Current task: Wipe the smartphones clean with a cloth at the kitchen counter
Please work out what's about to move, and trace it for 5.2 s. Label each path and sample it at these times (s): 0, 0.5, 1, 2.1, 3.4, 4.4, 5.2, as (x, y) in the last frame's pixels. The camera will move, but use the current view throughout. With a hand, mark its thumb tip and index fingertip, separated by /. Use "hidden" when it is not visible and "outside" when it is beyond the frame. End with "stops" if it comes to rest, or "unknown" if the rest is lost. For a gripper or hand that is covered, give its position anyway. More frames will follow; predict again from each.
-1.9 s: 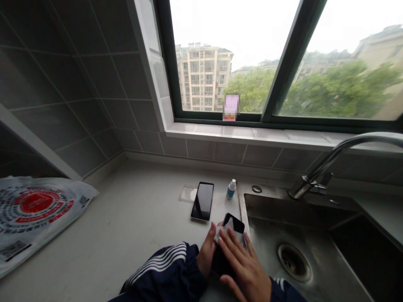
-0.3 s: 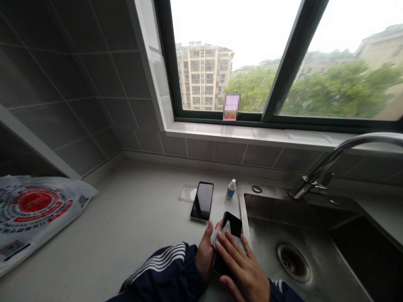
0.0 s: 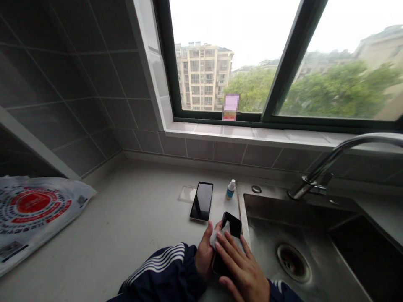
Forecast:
black smartphone with pink edges: (227, 242) (227, 243) (227, 245) (225, 243) (223, 244) (228, 242) (229, 259)
gray cleaning cloth: (226, 240) (227, 238) (230, 235) (227, 237) (231, 228) (226, 241) (239, 227)
left hand: (212, 220)/(229, 218) (214, 222)/(231, 220) (215, 223)/(235, 224) (212, 223)/(227, 217) (207, 220)/(225, 215) (208, 222)/(228, 216) (220, 231)/(238, 224)
right hand: (220, 276)/(217, 244) (224, 272)/(219, 242) (226, 268)/(221, 239) (220, 277)/(218, 242) (231, 260)/(226, 235) (219, 286)/(215, 248) (243, 250)/(241, 225)

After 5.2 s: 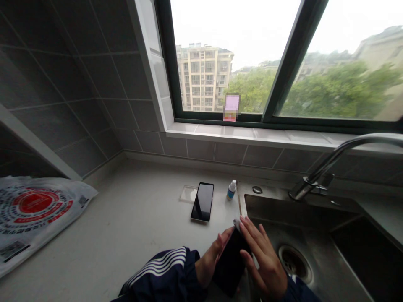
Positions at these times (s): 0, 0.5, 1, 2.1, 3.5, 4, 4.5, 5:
black smartphone with pink edges: (230, 260) (232, 260) (225, 245) (228, 240) (228, 262) (229, 257) (229, 253) (227, 256)
gray cleaning cloth: (240, 227) (246, 228) (243, 236) (227, 247) (235, 231) (231, 236) (228, 238) (230, 230)
left hand: (221, 232)/(239, 224) (222, 231)/(243, 229) (210, 220)/(227, 216) (211, 218)/(230, 217) (222, 234)/(241, 231) (216, 229)/(241, 235) (218, 226)/(240, 230) (215, 227)/(240, 226)
right hand: (245, 250)/(242, 226) (253, 244)/(247, 226) (242, 255)/(243, 228) (223, 297)/(215, 260) (235, 263)/(228, 240) (226, 273)/(221, 246) (225, 280)/(219, 249) (230, 267)/(224, 241)

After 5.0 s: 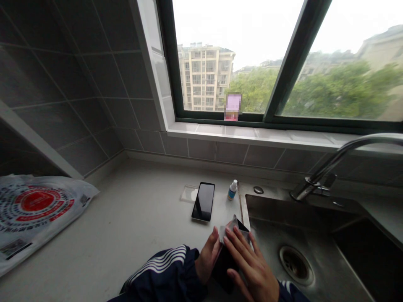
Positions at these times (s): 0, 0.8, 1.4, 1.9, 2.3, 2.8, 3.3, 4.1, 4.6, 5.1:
black smartphone with pink edges: (229, 257) (229, 257) (230, 262) (227, 257) (226, 241) (228, 252) (224, 246) (219, 234) (222, 237) (229, 238)
gray cleaning cloth: (231, 230) (232, 231) (239, 225) (235, 228) (226, 245) (230, 237) (232, 227) (222, 258) (233, 248) (228, 258)
left hand: (216, 227)/(241, 227) (217, 227)/(243, 228) (224, 236)/(240, 224) (219, 228)/(238, 222) (211, 219)/(226, 215) (216, 225)/(234, 220) (213, 224)/(227, 213) (203, 212)/(221, 208) (207, 217)/(222, 211) (213, 227)/(224, 218)
right hand: (231, 267)/(226, 241) (232, 266)/(226, 240) (240, 253)/(238, 227) (232, 266)/(229, 238) (227, 286)/(217, 257) (230, 274)/(222, 246) (234, 262)/(229, 235) (228, 283)/(220, 273) (234, 277)/(224, 266) (227, 287)/(217, 273)

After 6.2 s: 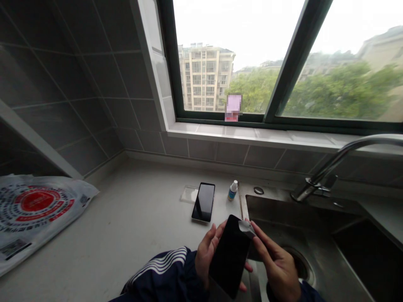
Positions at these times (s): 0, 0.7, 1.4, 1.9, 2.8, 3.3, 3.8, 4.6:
black smartphone with pink edges: (230, 255) (234, 257) (231, 250) (227, 246) (241, 251) (233, 242) (226, 235) (224, 232)
gray cleaning cloth: (247, 230) (253, 232) (256, 235) (254, 237) (264, 238) (245, 252) (236, 255) (236, 255)
left hand: (215, 225)/(237, 220) (222, 230)/(248, 242) (221, 225)/(252, 255) (216, 222)/(245, 239) (250, 280)/(233, 223) (234, 254)/(233, 227) (227, 240)/(233, 227) (227, 244)/(225, 219)
right hand: (254, 240)/(251, 223) (253, 234)/(244, 239) (277, 230)/(247, 231) (264, 234)/(247, 234) (253, 234)/(248, 231) (256, 285)/(238, 239) (247, 295)/(232, 246) (238, 283)/(230, 246)

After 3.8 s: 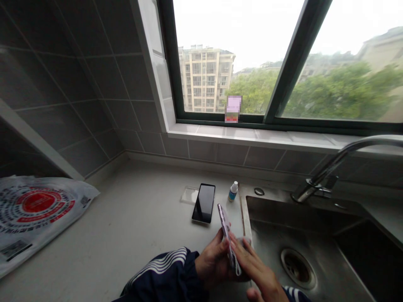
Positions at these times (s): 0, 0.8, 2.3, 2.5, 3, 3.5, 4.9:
black smartphone with pink edges: (227, 237) (224, 234) (221, 228) (213, 217) (188, 198) (189, 200) (185, 200)
gray cleaning cloth: (237, 257) (236, 256) (237, 260) (239, 269) (233, 276) (233, 279) (228, 278)
left hand: (227, 242)/(233, 229) (227, 245)/(225, 220) (226, 237)/(219, 216) (221, 224)/(208, 201) (194, 205)/(181, 186) (194, 205)/(182, 186) (198, 201)/(190, 187)
right hand: (248, 297)/(232, 248) (238, 285)/(231, 247) (243, 274)/(233, 252) (243, 276)/(231, 255) (238, 284)/(227, 265) (238, 282)/(225, 264) (236, 285)/(222, 267)

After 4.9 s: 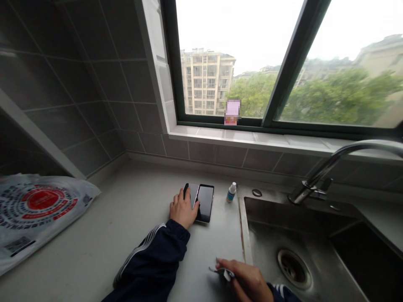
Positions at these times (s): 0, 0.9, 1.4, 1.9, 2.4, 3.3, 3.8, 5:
black smartphone with squarer corners: (204, 203) (204, 204) (210, 198) (248, 233) (245, 244) (226, 236) (222, 234) (226, 239)
gray cleaning cloth: (225, 274) (225, 274) (229, 265) (252, 263) (254, 271) (250, 255) (254, 239) (252, 241)
left hand: (198, 201)/(189, 188) (206, 219)/(211, 197) (205, 211)/(213, 193) (239, 261)/(250, 241) (237, 248)/(232, 219) (219, 223)/(239, 227) (215, 220)/(235, 225) (221, 228)/(242, 234)
right hand: (232, 281)/(220, 263) (232, 281)/(219, 264) (236, 264)/(225, 252) (248, 241)/(240, 237) (258, 239)/(248, 239) (253, 234)/(244, 225) (264, 226)/(257, 217) (268, 228)/(253, 216)

